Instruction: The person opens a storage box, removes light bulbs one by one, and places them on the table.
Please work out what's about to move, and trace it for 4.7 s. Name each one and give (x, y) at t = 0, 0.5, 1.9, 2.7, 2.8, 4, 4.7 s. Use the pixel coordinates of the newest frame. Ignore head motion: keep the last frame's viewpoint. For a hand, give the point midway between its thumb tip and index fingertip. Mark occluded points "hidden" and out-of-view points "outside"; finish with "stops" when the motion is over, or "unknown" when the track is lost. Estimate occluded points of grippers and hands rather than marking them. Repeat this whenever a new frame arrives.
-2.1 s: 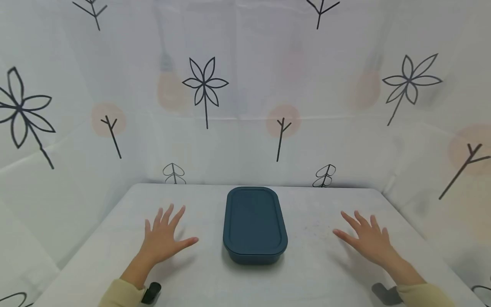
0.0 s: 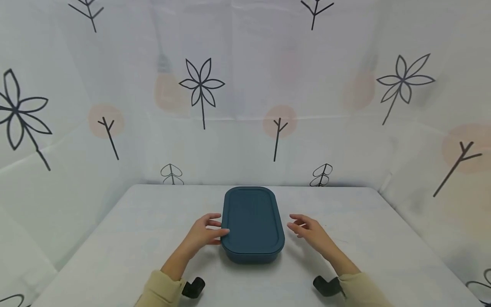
dark blue box lid: (252, 219) (254, 220) (249, 208) (236, 198) (231, 197) (199, 203) (181, 209)
left hand: (231, 224) (234, 225) (228, 213) (212, 206) (208, 206) (173, 210) (155, 215)
right hand: (296, 221) (288, 225) (286, 214) (274, 204) (270, 203) (234, 212) (214, 219)

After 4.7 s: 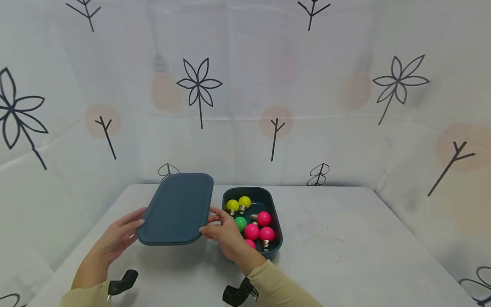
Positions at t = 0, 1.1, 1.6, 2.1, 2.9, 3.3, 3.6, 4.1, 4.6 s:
dark blue box lid: (179, 208) (171, 224) (172, 228) stops
left hand: (152, 214) (147, 228) (148, 237) (146, 241) (162, 225) (179, 220) (194, 217) (216, 220) (230, 226)
right hand: (211, 219) (200, 236) (201, 241) (201, 242) (198, 224) (206, 217) (218, 211) (235, 204) (251, 196)

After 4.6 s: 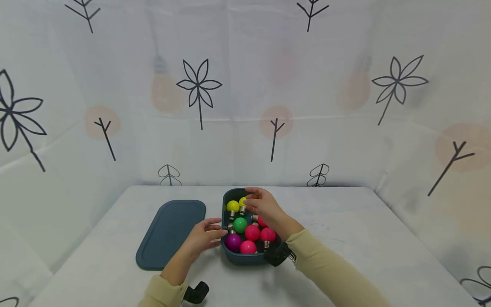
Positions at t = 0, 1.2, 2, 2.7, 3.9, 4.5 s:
dark blue storage box: (252, 227) (258, 229) stops
yellow light bulb: (244, 204) (244, 204) (255, 209) (253, 209) (255, 213) (268, 211)
left hand: (231, 227) (238, 233) stops
right hand: (252, 196) (259, 198) (262, 205) (260, 209) (261, 211) (275, 211)

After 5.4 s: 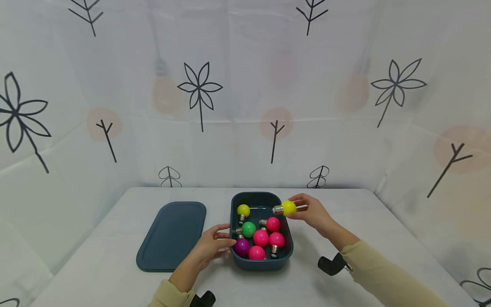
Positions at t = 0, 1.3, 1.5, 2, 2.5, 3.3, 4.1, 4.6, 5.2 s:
yellow light bulb: (286, 208) (304, 207) (302, 209) (300, 214) stops
right hand: (296, 208) (314, 208) (313, 211) (311, 215) (310, 216) (316, 211) (309, 203) (297, 199) (280, 196)

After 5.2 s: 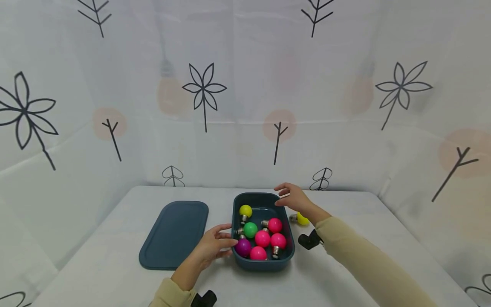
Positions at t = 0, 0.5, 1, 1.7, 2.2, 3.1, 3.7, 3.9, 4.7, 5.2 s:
yellow light bulb: (245, 212) (245, 212) (245, 212) (245, 212) (244, 212) (242, 216) (241, 212) (241, 211) (249, 210) (260, 213)
right hand: (282, 197) (269, 198) (264, 200) (256, 208) (254, 211) (250, 215) (249, 210) (249, 210) (258, 209) (268, 211)

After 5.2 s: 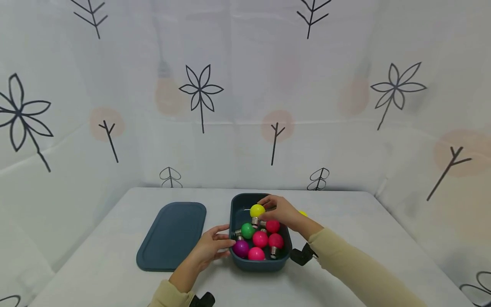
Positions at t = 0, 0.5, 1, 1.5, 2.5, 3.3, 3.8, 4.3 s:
yellow light bulb: (257, 213) (266, 216) (278, 215) (289, 214) (313, 217) (317, 222) (314, 224) (317, 226)
right hand: (266, 212) (275, 214) (287, 214) (299, 213) (324, 216) (328, 221) (325, 222) (329, 220)

